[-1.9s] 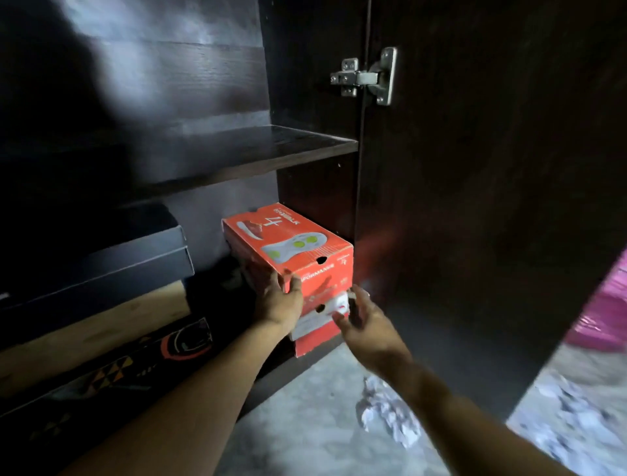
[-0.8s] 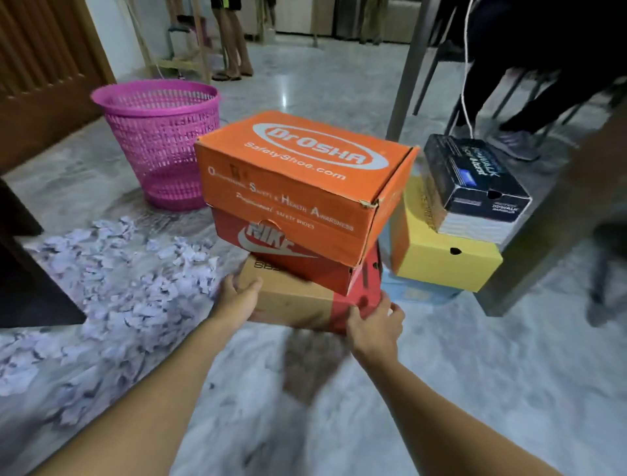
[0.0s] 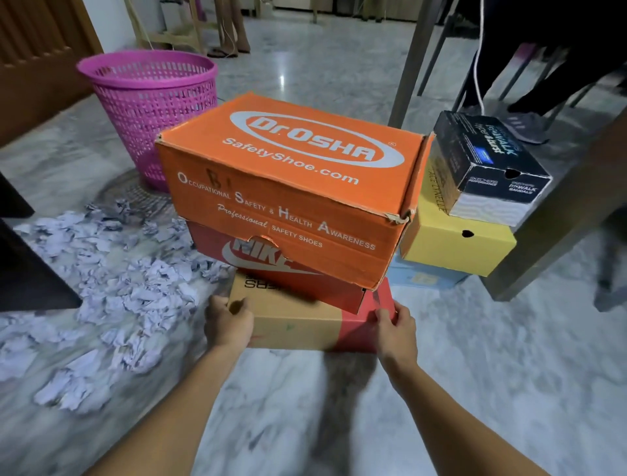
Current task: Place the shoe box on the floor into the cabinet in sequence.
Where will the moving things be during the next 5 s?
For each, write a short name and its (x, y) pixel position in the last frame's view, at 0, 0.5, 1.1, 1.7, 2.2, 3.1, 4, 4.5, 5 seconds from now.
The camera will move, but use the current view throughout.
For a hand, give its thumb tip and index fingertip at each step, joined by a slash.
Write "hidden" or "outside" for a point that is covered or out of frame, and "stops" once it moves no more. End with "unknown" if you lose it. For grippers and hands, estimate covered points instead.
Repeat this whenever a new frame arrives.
orange Dr. OSHA shoe box: (294, 182) (283, 249) (273, 270) (266, 245) hidden hidden hidden hidden hidden
red Nike shoe box: (279, 265) (256, 362) (210, 429) stops
tan and red Skechers shoe box: (309, 316) (283, 466) hidden hidden hidden hidden hidden hidden hidden
left hand: (245, 298)/(234, 304) (213, 416)/(206, 409) (6, 232)/(67, 249) (46, 205)/(88, 237) unknown
right hand: (378, 309)/(385, 301) (396, 390)/(397, 386) (477, 292)/(429, 292) (469, 225)/(416, 239) (146, 19)/(91, 98) unknown

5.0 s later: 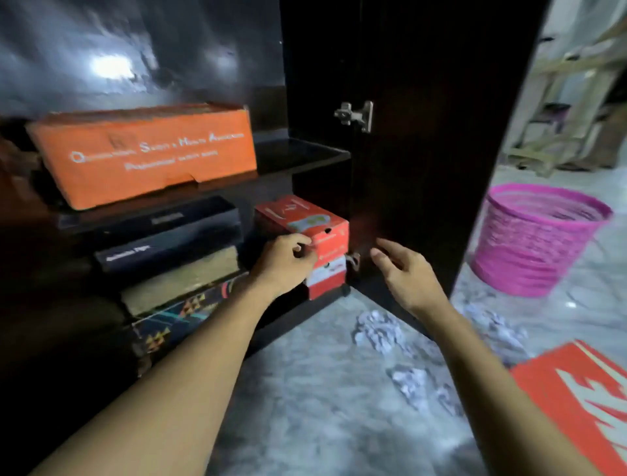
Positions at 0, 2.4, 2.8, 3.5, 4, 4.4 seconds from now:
red Nike shoe box: (583, 402) (411, 154) outside (127, 52) (131, 55) (138, 58)
left hand: (313, 253)/(313, 246) (245, 99)/(270, 144) outside (126, 96)/(67, 38) (145, 117)/(99, 85) (166, 132)/(135, 117)
right hand: (371, 252)/(373, 244) (495, 166)/(500, 146) (359, 23)/(361, 24) (209, 81)/(252, 62) (195, 106)/(216, 88) (252, 143)/(258, 131)

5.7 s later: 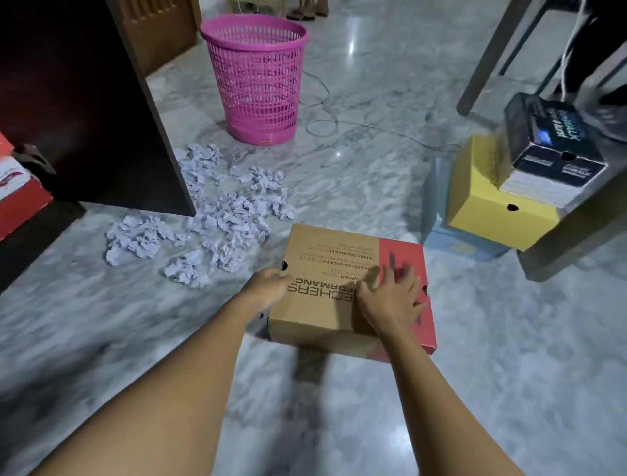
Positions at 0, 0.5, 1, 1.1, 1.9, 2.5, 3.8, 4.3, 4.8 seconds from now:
tan and red Skechers shoe box: (351, 292) (340, 286) (339, 252) (330, 233) hidden hidden hidden hidden hidden
left hand: (294, 275)/(288, 276) (293, 277)/(284, 282) (276, 236)/(270, 251) (256, 218)/(262, 233) unknown
right hand: (361, 280)/(386, 263) (401, 292)/(403, 286) (411, 249)/(401, 237) (409, 227)/(394, 226) outside unknown

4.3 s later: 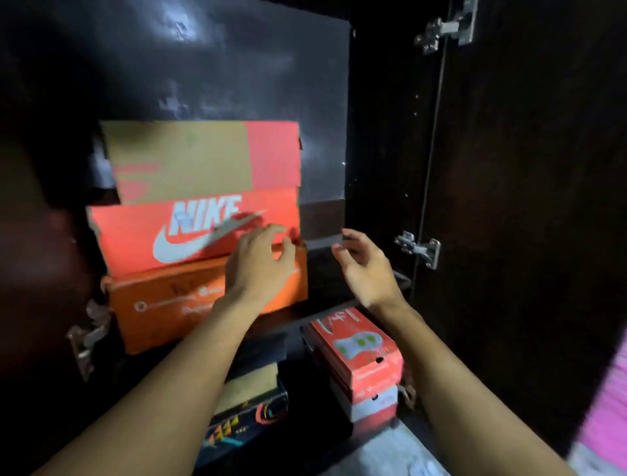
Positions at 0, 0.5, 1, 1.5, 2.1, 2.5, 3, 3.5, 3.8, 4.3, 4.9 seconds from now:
left hand: (285, 240)/(286, 232) (531, 430)/(542, 434) outside unknown
right hand: (329, 246)/(333, 233) outside/(582, 459) unknown

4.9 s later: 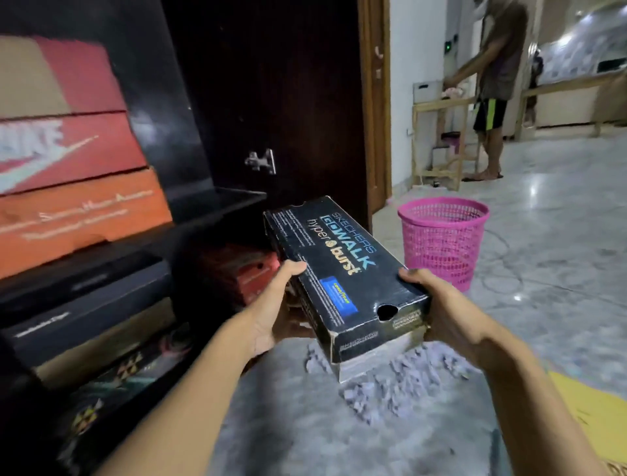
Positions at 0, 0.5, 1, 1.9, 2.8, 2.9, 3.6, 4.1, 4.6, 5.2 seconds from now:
black and white Skechers GoWalk shoe box: (348, 280) (252, 183) (232, 175) (216, 171) (223, 180) stops
yellow Lace Lynelle shoe box: (593, 417) (593, 417) (593, 417) (593, 417) (593, 417) (593, 417) outside outside (526, 415) (321, 232)
left hand: (310, 265)/(320, 290) (233, 161)/(243, 180) (205, 165)/(214, 187) (204, 164)/(203, 167) (307, 240)/(309, 242) (342, 254)/(345, 260) (567, 446)/(524, 424) (545, 448)/(545, 467) (476, 380)/(488, 400) (276, 214)/(290, 228)
right hand: (396, 280)/(383, 289) (282, 173)/(303, 167) (248, 174)/(264, 169) (223, 184)/(243, 164) (333, 266)/(341, 257) (370, 282)/(377, 272) outside outside (579, 434)/(572, 390) (374, 217)/(357, 205)

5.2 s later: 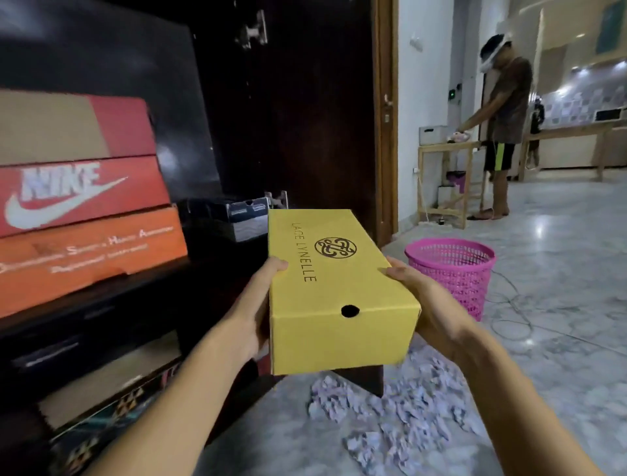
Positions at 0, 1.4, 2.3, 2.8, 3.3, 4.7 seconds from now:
yellow Lace Lynelle shoe box: (335, 285) (231, 169) (217, 164) (219, 174) stops
light blue Veranevada shoe box: (519, 474) (519, 474) (519, 474) (519, 474) (519, 474) (484, 474)
left hand: (293, 264)/(304, 274) (211, 164)/(209, 183) (215, 161)/(208, 171) (329, 238)/(331, 236) (519, 430)/(503, 418) (455, 451)/(456, 463)
right hand: (385, 270)/(369, 257) (244, 182)/(261, 164) (254, 197)/(267, 188) (359, 272)/(369, 266) outside/(557, 465) outside

